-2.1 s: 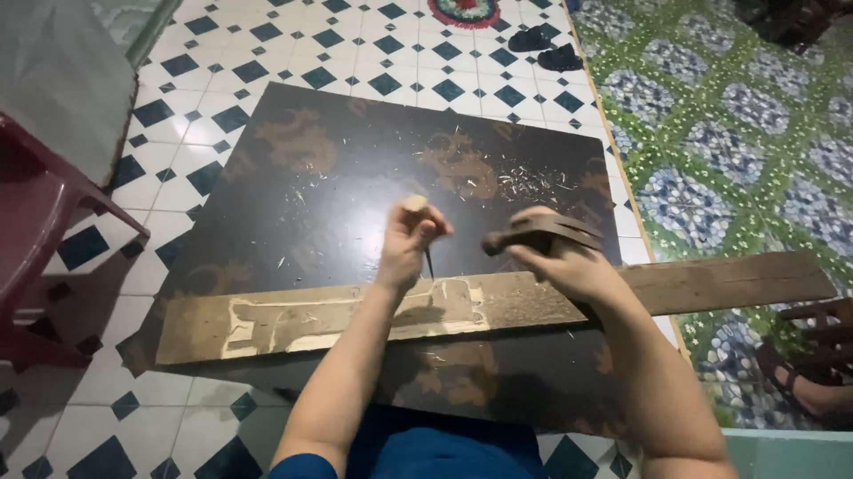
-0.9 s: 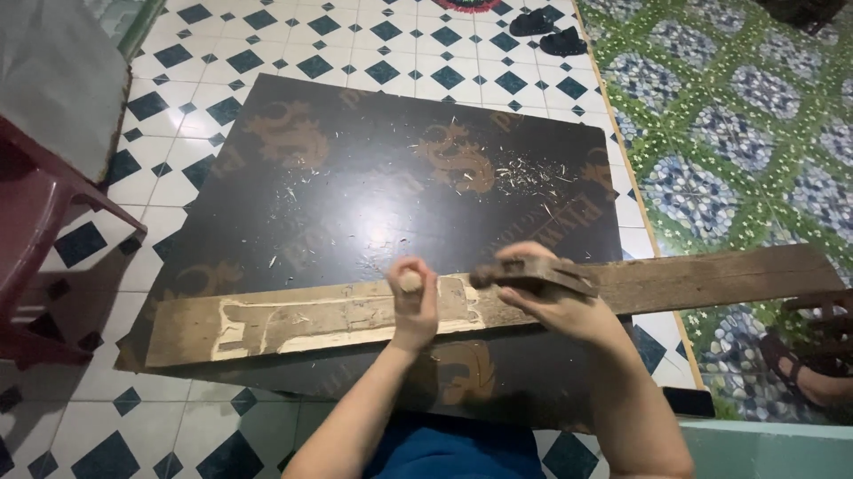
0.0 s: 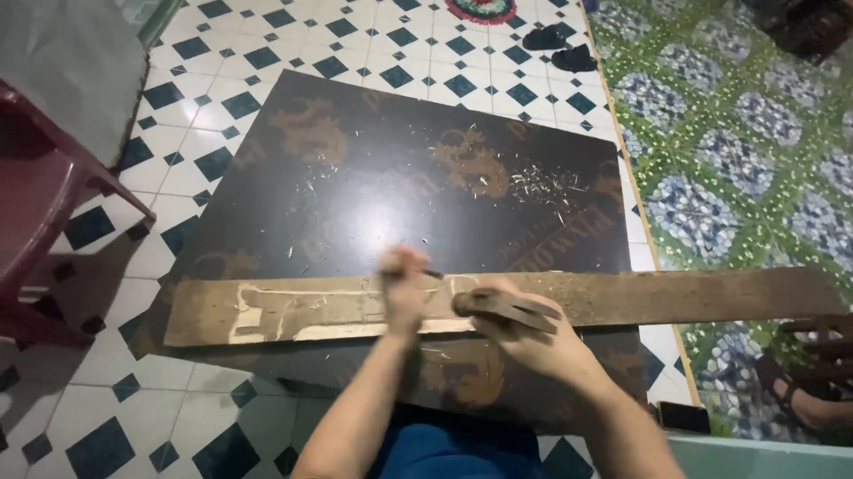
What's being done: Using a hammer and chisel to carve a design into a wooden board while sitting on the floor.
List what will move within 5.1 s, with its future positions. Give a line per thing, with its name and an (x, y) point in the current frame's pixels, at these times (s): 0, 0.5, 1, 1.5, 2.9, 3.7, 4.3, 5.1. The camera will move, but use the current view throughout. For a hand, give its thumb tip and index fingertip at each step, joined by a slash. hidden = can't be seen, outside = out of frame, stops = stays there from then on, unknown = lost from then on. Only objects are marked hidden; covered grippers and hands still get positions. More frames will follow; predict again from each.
claw hammer: (509, 315) (550, 334) (457, 296) (486, 296) (482, 235) (577, 292) (540, 244) (521, 283)
wooden-handled chisel: (409, 270) (402, 279) (397, 274) (393, 269) (428, 259) (446, 239) (456, 252) (396, 255)
left hand: (411, 249)/(421, 257) (423, 276)/(412, 268) (446, 286)/(437, 276) (402, 254)/(403, 255) (449, 265)/(443, 250) (465, 233)/(460, 228) (484, 247)/(473, 239) (364, 230)/(386, 247)
right hand: (474, 328)/(479, 307) (516, 338)/(520, 310) (440, 302)/(440, 279) (445, 304)/(458, 297) (434, 237)/(458, 241) (534, 301)/(548, 282) (487, 254)/(503, 244) (475, 288)/(492, 274)

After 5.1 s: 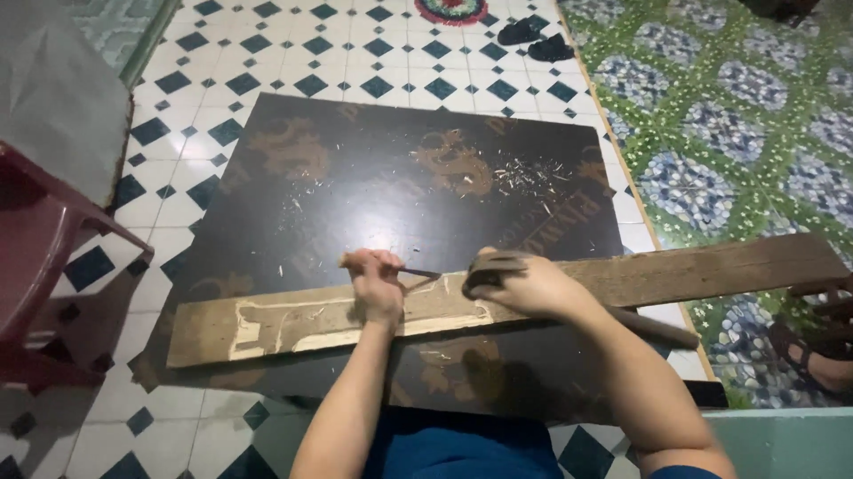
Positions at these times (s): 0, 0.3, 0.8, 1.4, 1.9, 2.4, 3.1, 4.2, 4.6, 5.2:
claw hammer: (507, 279) (531, 259) (516, 247) (438, 218) (534, 257) (561, 294) (570, 222) (596, 339) (593, 323) (566, 253)
wooden-handled chisel: (385, 266) (403, 249) (407, 253) (420, 263) (431, 241) (470, 251) (480, 259) (467, 260) (480, 252) (489, 260)
left hand: (351, 245)/(375, 259) (384, 229)/(395, 237) (399, 237)/(407, 241) (428, 254)/(432, 243) (390, 222)/(437, 226) (462, 230)/(482, 250) (471, 225)/(487, 257) (457, 237)/(485, 252) (481, 230)/(490, 259) (480, 234)/(487, 273)
right hand: (461, 290)/(478, 274) (487, 274)/(498, 257) (470, 260)/(479, 240) (392, 232)/(399, 214) (494, 268)/(505, 254) (522, 307)/(527, 282) (520, 229)/(535, 205) (563, 345)/(560, 322) (563, 333)/(559, 308) (512, 259)/(524, 221)

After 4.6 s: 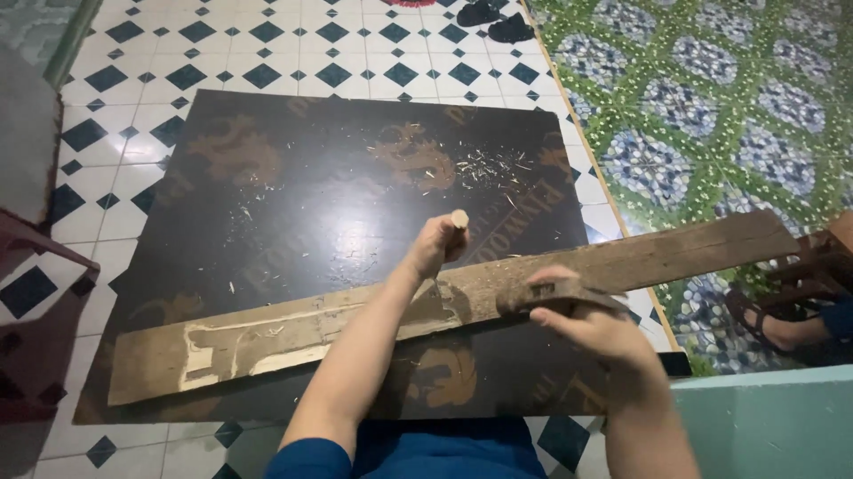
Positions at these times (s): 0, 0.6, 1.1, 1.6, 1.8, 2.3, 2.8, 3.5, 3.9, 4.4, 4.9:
claw hammer: (562, 302) (532, 235) (576, 284) (637, 341) (635, 347) (647, 339) (592, 310) (604, 359) (635, 367) (593, 337) (618, 352)
wooden-handled chisel: (449, 238) (459, 246) (417, 231) (502, 286) (498, 287) (500, 287) (501, 285) (494, 313) (500, 302) (494, 296) (501, 307)
left hand: (449, 216)/(460, 245) (448, 220)/(458, 259) (399, 211)/(423, 211) (540, 297)/(542, 276) (530, 296)/(535, 278) (525, 296)/(532, 273) (515, 296)/(524, 270) (506, 340)/(522, 324) (523, 319)/(526, 305) (511, 312)/(520, 295) (518, 324)/(526, 311)
right hand: (535, 315)/(529, 290) (480, 244)/(490, 205) (539, 292)/(546, 269) (620, 338)/(614, 312) (621, 351)/(615, 323) (636, 330)/(653, 296) (561, 310)/(576, 285) (572, 358)/(578, 337) (619, 362)/(631, 335) (563, 334)/(573, 315) (594, 351)/(597, 330)

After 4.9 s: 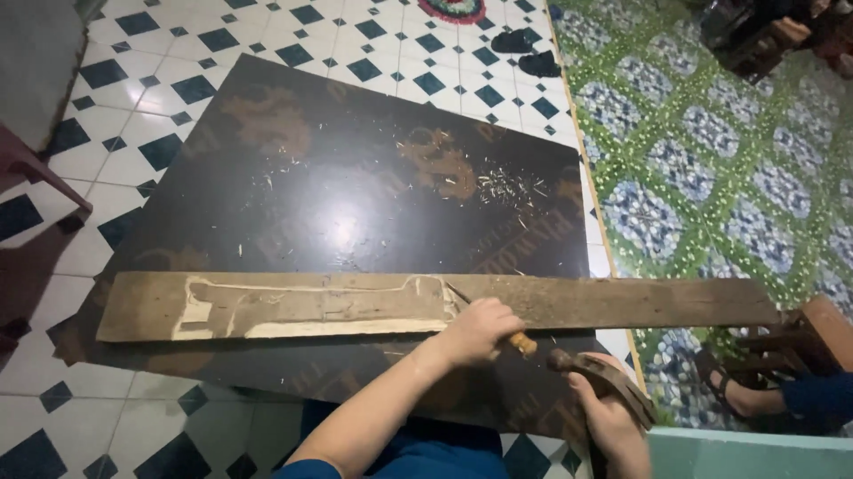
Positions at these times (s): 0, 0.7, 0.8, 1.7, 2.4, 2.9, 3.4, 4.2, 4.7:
claw hammer: (597, 385) (573, 358) (585, 350) (516, 220) (470, 201) (500, 189) (507, 254) (521, 202) (503, 193)
wooden-handled chisel: (493, 322) (484, 307) (485, 305) (430, 224) (431, 238) (435, 234) (381, 215) (428, 238) (435, 241)
left hand: (506, 341)/(517, 330) (494, 325)/(507, 319) (494, 323)/(508, 310) (453, 228)/(447, 214) (456, 248)/(453, 246) (455, 247)/(445, 244) (376, 188)/(378, 201) (418, 220)/(440, 249) (415, 221)/(443, 250)
right hand: (574, 380)/(579, 360) (545, 356)/(563, 332) (558, 348)/(572, 324) (473, 227)/(480, 206) (438, 211)/(455, 204) (454, 197)/(473, 194) (471, 263)/(490, 264) (470, 203)/(486, 198) (456, 194)/(477, 184)

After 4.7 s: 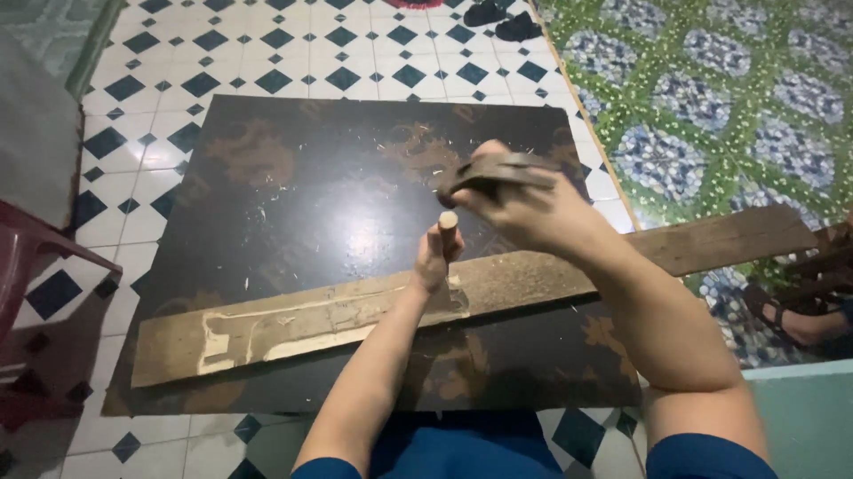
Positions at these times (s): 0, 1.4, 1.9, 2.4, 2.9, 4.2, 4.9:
claw hammer: (500, 180) (510, 189) (549, 273) (533, 247) (518, 177) (567, 233) (650, 337)
wooden-handled chisel: (448, 239) (448, 241) (383, 226) (432, 220) (450, 216) (485, 254) (507, 293)
left hand: (423, 225)/(458, 246) (426, 217)/(455, 253) (338, 209)/(381, 220) (407, 194)/(446, 223) (441, 195)/(462, 220) (514, 243)/(501, 254) (552, 315)/(514, 304)
right hand: (452, 192)/(472, 176) (470, 191)/(491, 200) (518, 289)/(525, 282) (487, 266)/(517, 256) (473, 195)/(498, 196) (513, 251)/(539, 251) (638, 330)/(636, 316)

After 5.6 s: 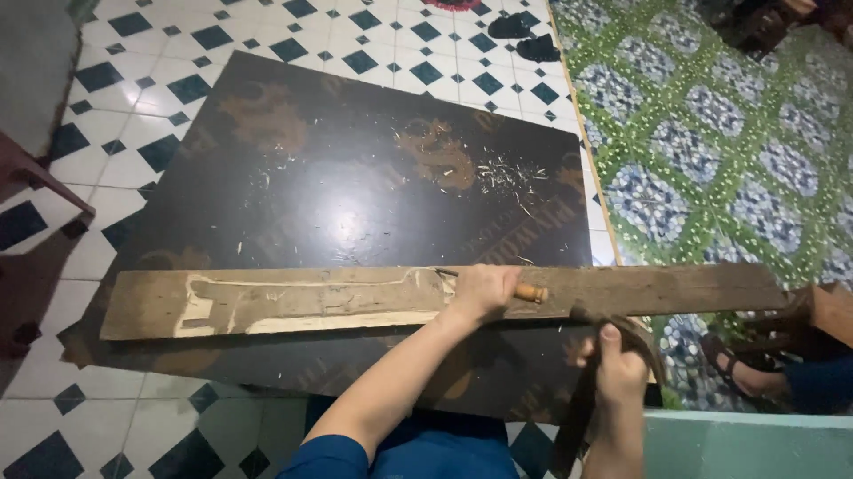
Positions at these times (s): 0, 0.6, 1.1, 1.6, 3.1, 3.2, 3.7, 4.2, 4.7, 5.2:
claw hammer: (602, 350) (587, 323) (584, 317) (608, 349) (601, 321) (601, 309) (610, 282) (621, 289) (571, 219) (566, 205)
wooden-handled chisel: (493, 285) (487, 282) (487, 272) (500, 293) (487, 255) (490, 257) (493, 264) (484, 238) (458, 234) (476, 248)
left hand: (512, 276)/(510, 279) (515, 264)/(501, 279) (515, 266)/(513, 271) (544, 312)/(507, 299) (487, 232)/(489, 251) (493, 230)/(492, 253) (503, 238)/(500, 265) (489, 217)/(496, 238) (458, 214)/(468, 235) (488, 232)/(478, 258)
right hand: (612, 328)/(601, 331) (592, 291)/(570, 324) (597, 298)/(582, 302) (615, 331)/(609, 317) (587, 315)/(590, 292) (591, 299)/(581, 289) (598, 276)/(589, 255) (610, 285)/(600, 260) (533, 215)/(536, 189) (518, 198)/(521, 182)

